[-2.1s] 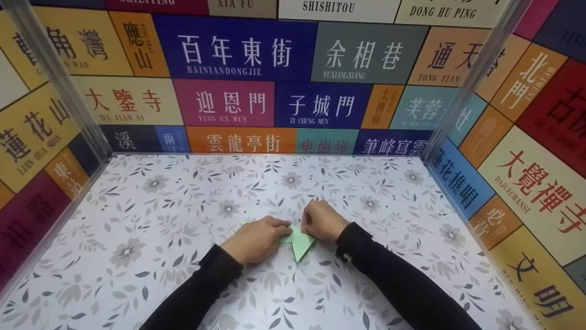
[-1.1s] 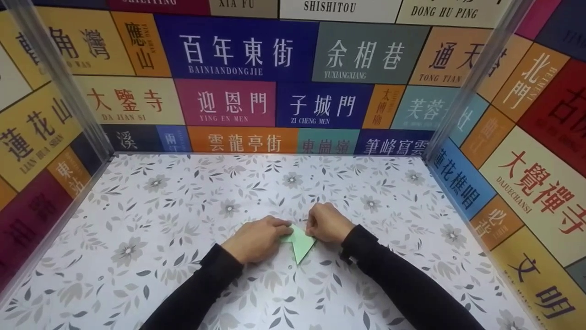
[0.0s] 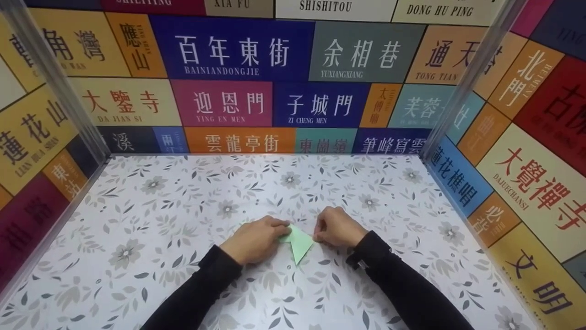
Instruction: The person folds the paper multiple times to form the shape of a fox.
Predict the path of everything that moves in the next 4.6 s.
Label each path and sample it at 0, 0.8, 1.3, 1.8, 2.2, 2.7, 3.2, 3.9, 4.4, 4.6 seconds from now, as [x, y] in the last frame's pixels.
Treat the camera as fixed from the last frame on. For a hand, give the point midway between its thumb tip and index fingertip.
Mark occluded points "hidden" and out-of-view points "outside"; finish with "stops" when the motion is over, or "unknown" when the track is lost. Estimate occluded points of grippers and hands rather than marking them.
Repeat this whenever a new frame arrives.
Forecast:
light green origami paper: [299, 243] [298, 244] [296, 243] [283, 236] [279, 235] [279, 234] [279, 235] [285, 236] [292, 239] [293, 241]
left hand: [290, 230] [290, 231] [289, 232] [269, 219] [257, 221] [256, 222] [261, 217] [276, 221] [286, 234] [289, 239]
right hand: [323, 233] [307, 225] [303, 229] stops

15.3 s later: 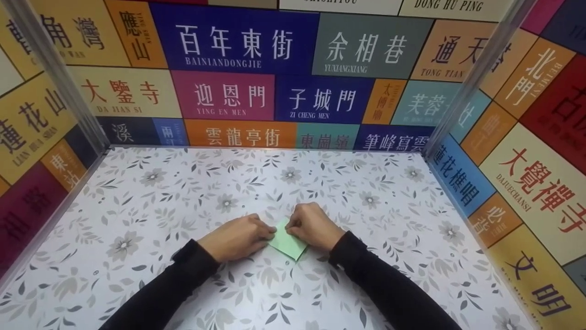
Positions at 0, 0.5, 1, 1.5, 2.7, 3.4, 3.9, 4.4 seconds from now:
left hand: [277, 237] [271, 241] [266, 244] [268, 244] [283, 226] stops

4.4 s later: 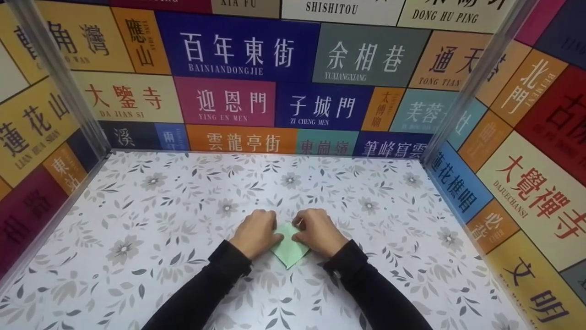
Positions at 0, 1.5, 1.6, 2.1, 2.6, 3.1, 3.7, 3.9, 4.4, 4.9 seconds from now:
light green origami paper: [288, 246] [283, 242] [283, 242] [280, 227] [280, 210] [287, 208] [293, 226] [293, 230] [287, 229] [285, 230]
left hand: [282, 229] [291, 213] [291, 212] [287, 201] [284, 192] [289, 198] [296, 227] [295, 238] [289, 249] [288, 248]
right hand: [300, 227] [295, 223] [294, 222] [297, 211] [307, 200] [313, 198] [317, 201] [316, 202] [313, 207] [308, 212]

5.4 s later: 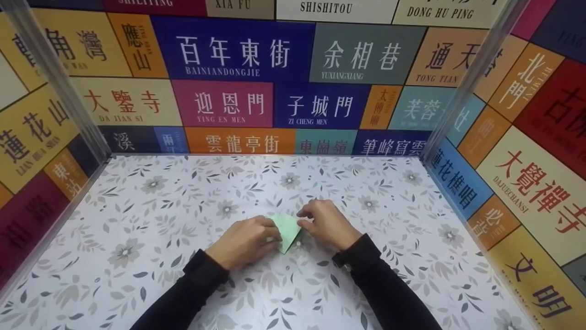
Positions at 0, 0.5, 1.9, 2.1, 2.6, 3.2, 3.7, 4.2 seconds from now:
left hand: [287, 239] [276, 229] [280, 237] [278, 237] [270, 231] [271, 228] [277, 226] [277, 225]
right hand: [304, 215] [299, 223] [292, 240] [292, 241] [297, 234] [310, 228] [318, 227] [316, 226]

